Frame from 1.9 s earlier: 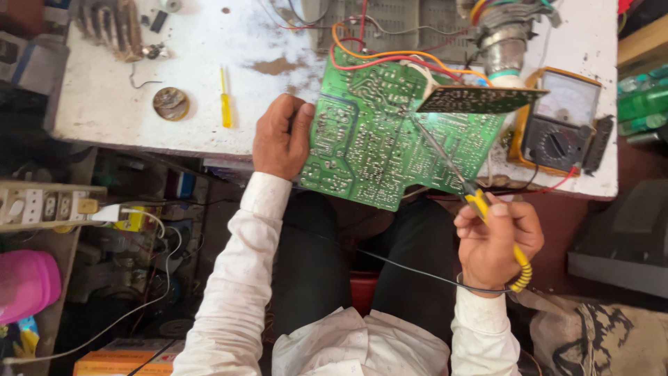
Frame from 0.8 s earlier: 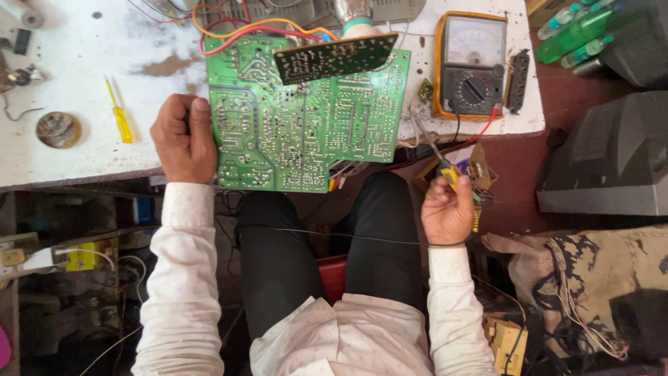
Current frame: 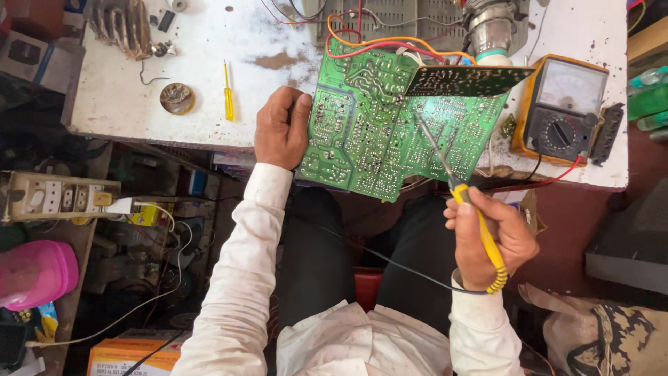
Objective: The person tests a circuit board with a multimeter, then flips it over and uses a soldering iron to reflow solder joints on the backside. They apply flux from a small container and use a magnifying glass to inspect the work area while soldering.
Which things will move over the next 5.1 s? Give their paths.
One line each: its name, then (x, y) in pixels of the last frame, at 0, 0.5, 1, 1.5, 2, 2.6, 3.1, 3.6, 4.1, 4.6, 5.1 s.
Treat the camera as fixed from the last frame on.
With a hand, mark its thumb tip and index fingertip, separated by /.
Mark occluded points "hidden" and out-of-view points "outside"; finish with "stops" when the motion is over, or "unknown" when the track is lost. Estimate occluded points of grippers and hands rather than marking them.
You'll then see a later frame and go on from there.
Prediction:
yellow soldering iron: (460, 193) (450, 183) (451, 182) (532, 218) (538, 220) (454, 186) (449, 182) (452, 178) stops
right hand: (468, 206)/(474, 194) (455, 194)/(461, 180) (460, 191)/(464, 180) (556, 223)/(540, 214) (559, 227)/(546, 214) (457, 198)/(467, 183) (452, 195)/(462, 180) (458, 189)/(464, 177) (459, 187)/(464, 176) (468, 185)/(467, 177) (465, 184)/(465, 176)

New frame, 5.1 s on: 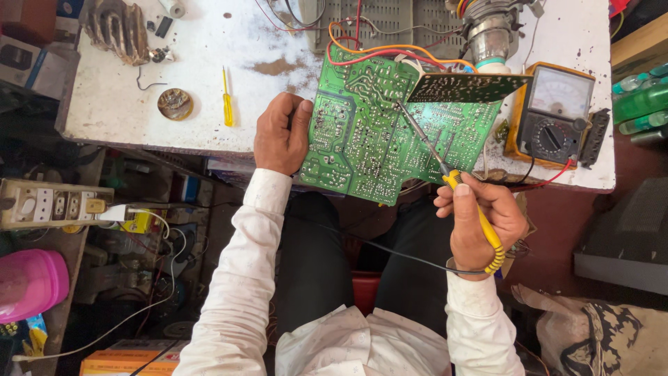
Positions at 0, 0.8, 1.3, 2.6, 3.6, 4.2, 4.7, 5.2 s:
yellow soldering iron: (454, 179) (455, 180) (529, 217) (209, 107) (478, 169) (448, 151) (445, 149) (451, 152)
large green circuit board: (391, 128) (391, 129) (399, 129) (411, 105) (395, 124) stops
left hand: (308, 101)/(302, 112) (307, 101)/(302, 112) (311, 100)/(306, 112) (261, 92)/(286, 86) (313, 95)/(304, 109) stops
right hand: (464, 186)/(464, 178) (467, 188)/(466, 180) (550, 219)/(532, 215) (194, 111)/(199, 100) (493, 177)/(491, 167) (453, 162)/(460, 146) (451, 161)/(458, 145) (460, 159)/(461, 149)

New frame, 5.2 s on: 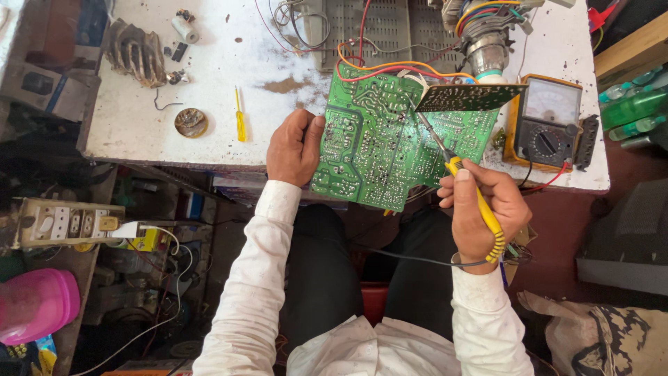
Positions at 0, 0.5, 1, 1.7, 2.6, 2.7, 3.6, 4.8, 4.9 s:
yellow soldering iron: (455, 166) (490, 188) (506, 218) (528, 210) (519, 208) (514, 204) (502, 186) stops
right hand: (465, 172)/(465, 163) (513, 192)/(502, 187) (526, 221)/(514, 215) (546, 223)/(544, 209) (527, 218)/(532, 209) (519, 215)/(526, 203) (507, 195)/(517, 184) stops

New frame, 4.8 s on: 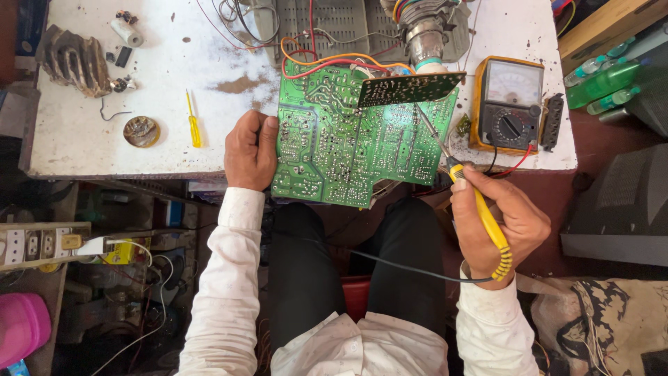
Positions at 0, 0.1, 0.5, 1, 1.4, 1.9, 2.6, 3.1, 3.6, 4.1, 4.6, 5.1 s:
yellow soldering iron: (457, 172) (460, 172) (462, 173) (455, 172) (458, 172) (455, 172) (455, 172) (455, 173) (454, 172) (461, 173) (487, 197) (511, 215)
right hand: (465, 180)/(471, 171) (465, 180)/(472, 171) (468, 181)/(476, 170) (462, 181)/(471, 171) (463, 181)/(473, 170) (462, 180)/(471, 169) (460, 179)/(469, 168) (461, 180)/(469, 171) (460, 179)/(468, 171) (466, 181)/(476, 170) (495, 207)/(502, 198) (539, 217)/(518, 213)

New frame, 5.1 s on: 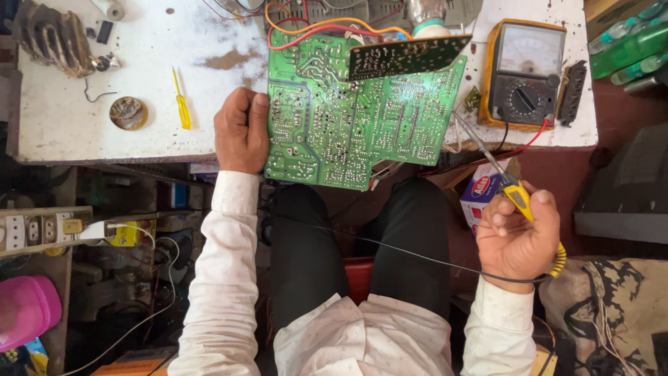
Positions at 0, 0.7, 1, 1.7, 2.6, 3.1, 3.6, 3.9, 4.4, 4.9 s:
yellow soldering iron: (516, 194) (499, 195) (496, 192) (504, 197) (495, 194) (498, 199) (491, 194) (491, 194) (497, 194) (499, 189)
right hand: (545, 197)/(522, 193) (521, 197)/(511, 197) (517, 194)/(510, 192) (524, 200)/(518, 196) (517, 197)/(508, 196) (519, 201)/(512, 200) (514, 197)/(506, 196) (514, 196)/(504, 195) (520, 196)/(510, 197) (521, 190)/(510, 190)

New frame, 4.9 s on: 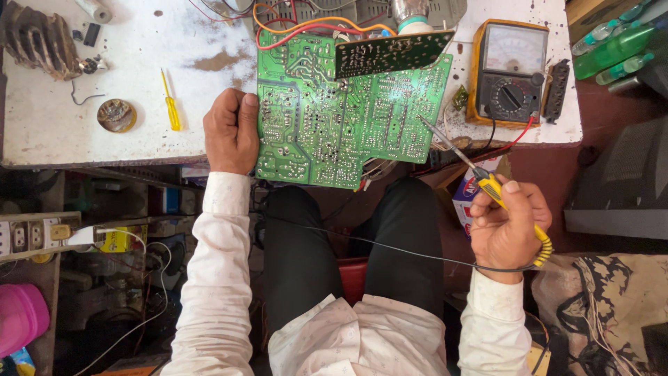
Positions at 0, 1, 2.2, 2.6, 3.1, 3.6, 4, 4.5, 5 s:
yellow soldering iron: (491, 185) (492, 185) (503, 203) (496, 214) (497, 212) (498, 215) (493, 213) stops
right hand: (512, 186)/(501, 186) (515, 185)/(504, 186) (526, 210)/(514, 205) (517, 219)/(510, 214) (517, 215)/(510, 216) (519, 220)/(512, 218) (513, 218)/(507, 214) (509, 219)/(502, 215) (508, 217)/(500, 214)

